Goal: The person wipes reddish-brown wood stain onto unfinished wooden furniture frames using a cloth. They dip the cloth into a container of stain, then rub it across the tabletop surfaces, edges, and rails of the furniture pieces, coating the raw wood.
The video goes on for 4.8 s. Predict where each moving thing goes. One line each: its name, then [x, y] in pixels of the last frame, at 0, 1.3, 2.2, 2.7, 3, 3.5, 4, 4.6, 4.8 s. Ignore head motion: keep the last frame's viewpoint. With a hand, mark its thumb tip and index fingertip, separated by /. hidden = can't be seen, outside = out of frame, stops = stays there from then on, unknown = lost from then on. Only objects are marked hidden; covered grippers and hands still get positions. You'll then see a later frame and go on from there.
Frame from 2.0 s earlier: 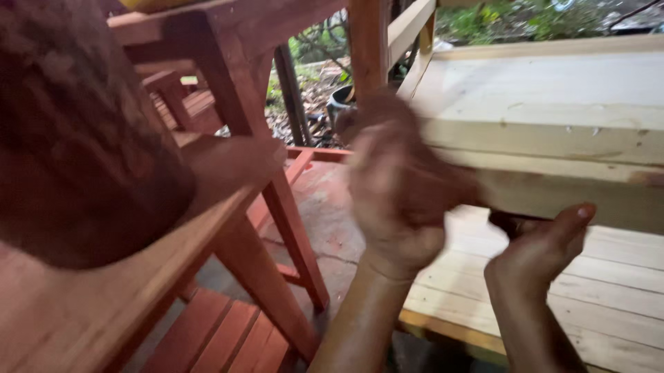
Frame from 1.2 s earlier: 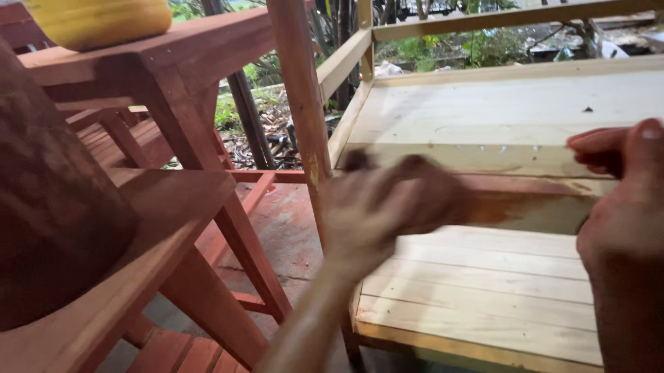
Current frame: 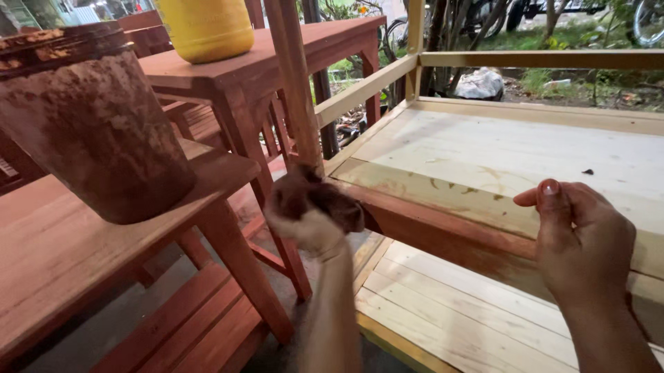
stain-soaked brown cloth: [316, 200] [389, 191] [433, 190] [344, 174] [283, 146] [253, 72] [332, 139] [340, 280] [336, 301]
stain-smeared plastic bucket: [93, 130] [93, 130] [93, 130] [112, 136] [117, 132] [153, 136] [233, 215] [302, 295] [314, 319]
left hand: [315, 200]/[286, 188] [420, 171]/[408, 126] [460, 121]/[437, 120] [188, 82]/[126, 33] [178, 71]/[139, 47] [190, 88]/[168, 67] [265, 154]/[243, 129] [333, 303]/[321, 300] [341, 322]/[335, 315]
right hand: [546, 178]/[532, 195] [552, 185]/[553, 205] [457, 175]/[454, 135] [336, 160]/[348, 120] [272, 121]/[282, 83] [238, 43]/outside [296, 98]/[302, 37] [322, 274]/[325, 237] [325, 295]/[326, 265]

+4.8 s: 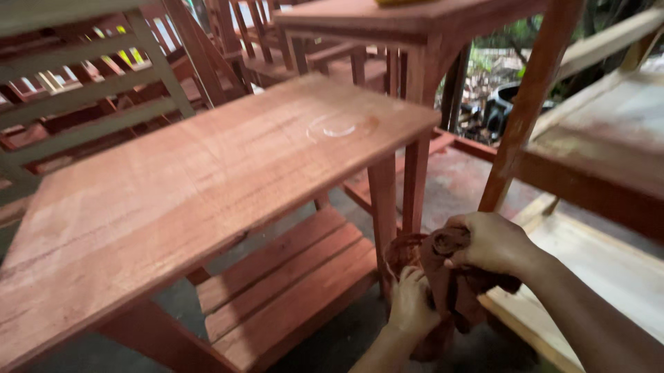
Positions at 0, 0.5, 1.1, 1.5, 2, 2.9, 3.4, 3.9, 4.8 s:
stain-soaked brown cloth: [456, 275] [432, 309] [415, 280] [408, 313] [431, 338] [425, 267] [426, 289] [424, 289] [436, 295]
stain-smeared plastic bucket: [417, 285] [412, 320] [420, 325] stops
left hand: [448, 297]/[442, 287] [423, 336]/[427, 303] [395, 282]/[401, 281] [401, 291]/[397, 287] [430, 328]/[423, 321] [443, 307]/[412, 256] [414, 293]/[406, 274] [419, 290]/[418, 276] [422, 267]/[415, 270]
right hand: [447, 265]/[450, 236] [439, 285]/[434, 271] [432, 276]/[424, 262] [432, 306]/[425, 286] [450, 296]/[445, 287] [421, 259]/[425, 253] [446, 278]/[461, 277] [433, 267]/[417, 274] [429, 268]/[422, 270]

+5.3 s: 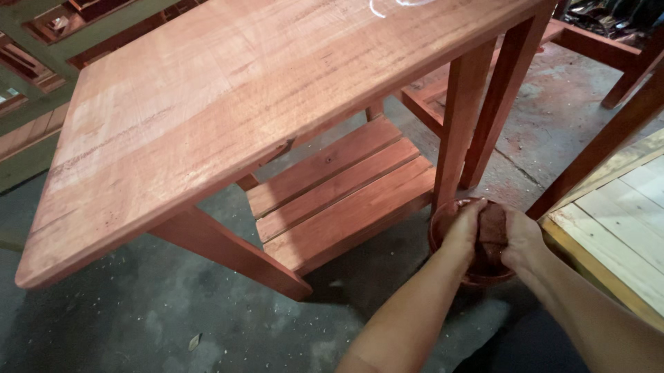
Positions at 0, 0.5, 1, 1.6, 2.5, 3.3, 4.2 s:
stain-soaked brown cloth: [491, 233] [495, 228] [494, 229] [489, 234] [488, 214] outside outside
left hand: [482, 198]/[480, 201] [489, 198]/[476, 193] [469, 203]/[477, 208] [480, 211]/[482, 218] [482, 230]/[466, 199] outside outside
right hand: [498, 204]/[492, 204] [508, 186]/[470, 209] [500, 198]/[505, 201] [494, 209]/[500, 207] [501, 205]/[496, 200] outside unknown

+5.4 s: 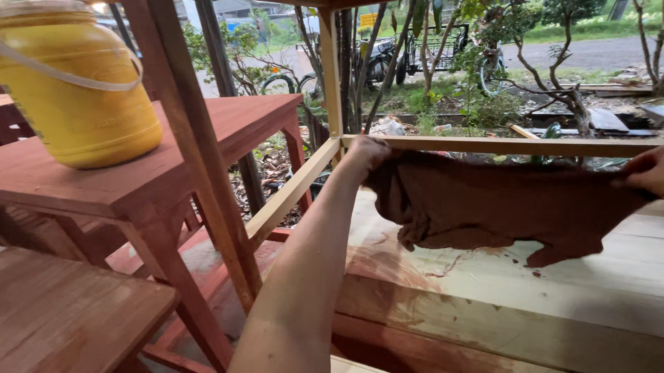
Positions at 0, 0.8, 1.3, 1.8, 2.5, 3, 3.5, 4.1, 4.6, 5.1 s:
stain-soaked brown cloth: [498, 207] [516, 213] [520, 239] [542, 227] [557, 201] [538, 175] [509, 122] [476, 125] [449, 214] [463, 234]
left hand: [394, 144]/[391, 150] [391, 163]/[395, 167] [474, 168]/[490, 159] [502, 240]/[494, 235] [483, 225]/[473, 219] [436, 144]/[446, 133] [426, 59]/[419, 48] [397, 91]/[402, 74] [381, 174]/[389, 166] [454, 260]/[467, 236]
right hand: [593, 186]/[594, 178] [595, 179]/[588, 175] [537, 182]/[525, 181] [538, 175]/[524, 172] [587, 139]/[576, 136] [601, 92]/[594, 87] [597, 77]/[596, 69] [574, 119]/[573, 110] [529, 180]/[526, 178] [544, 197]/[538, 191]

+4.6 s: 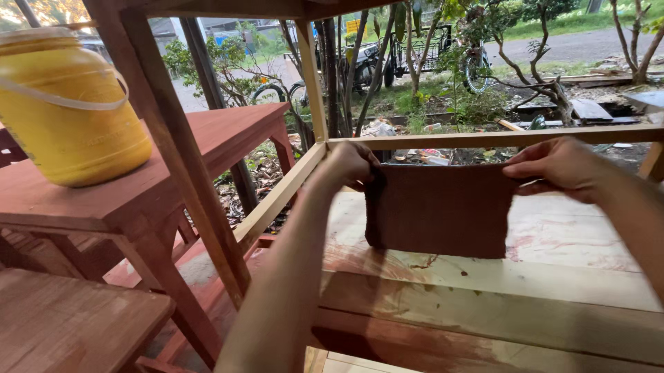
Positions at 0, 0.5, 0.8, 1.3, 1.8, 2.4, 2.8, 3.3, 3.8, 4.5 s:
stain-soaked brown cloth: [438, 209] [453, 228] [440, 224] [435, 219] [325, 196] [489, 191] [359, 188] [446, 198] [376, 151] [412, 143]
left hand: [370, 175]/[377, 167] [444, 254]/[457, 230] [434, 252]/[440, 222] [440, 236]/[448, 219] [338, 190]/[329, 193] [494, 203]/[493, 191] [362, 182]/[358, 189] [454, 212]/[452, 203] [373, 150]/[381, 146] [413, 158]/[430, 130]
right hand: [512, 172]/[509, 169] [528, 187]/[523, 182] [528, 192]/[522, 188] [523, 196]/[523, 195] [589, 215]/[599, 208] [556, 215]/[572, 206] [562, 221]/[576, 211] [542, 215]/[555, 217] [513, 199]/[520, 201] [495, 202]/[496, 201]

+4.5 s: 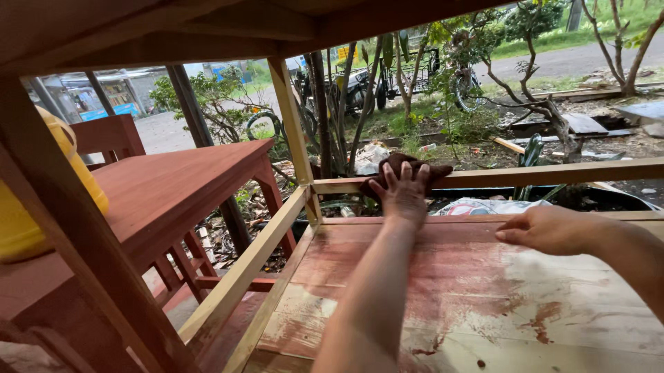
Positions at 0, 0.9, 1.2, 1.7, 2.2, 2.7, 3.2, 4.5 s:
stain-soaked brown cloth: [407, 174] [396, 177] [492, 171] [607, 154] [581, 170] [389, 180] [330, 186] [528, 174]
left hand: [409, 191]/[425, 160] [423, 174]/[407, 184] [522, 173]/[503, 171] outside/[658, 169] [579, 179]/[580, 171] [381, 187]/[389, 173] [345, 182]/[340, 177] [505, 200]/[512, 194]
right hand: [502, 237]/[503, 234] [519, 232]/[522, 218] [585, 213]/[596, 196] [639, 216]/[650, 203] [606, 225]/[614, 210] [600, 249]/[610, 228] [640, 237]/[655, 226] [645, 252]/[662, 243]

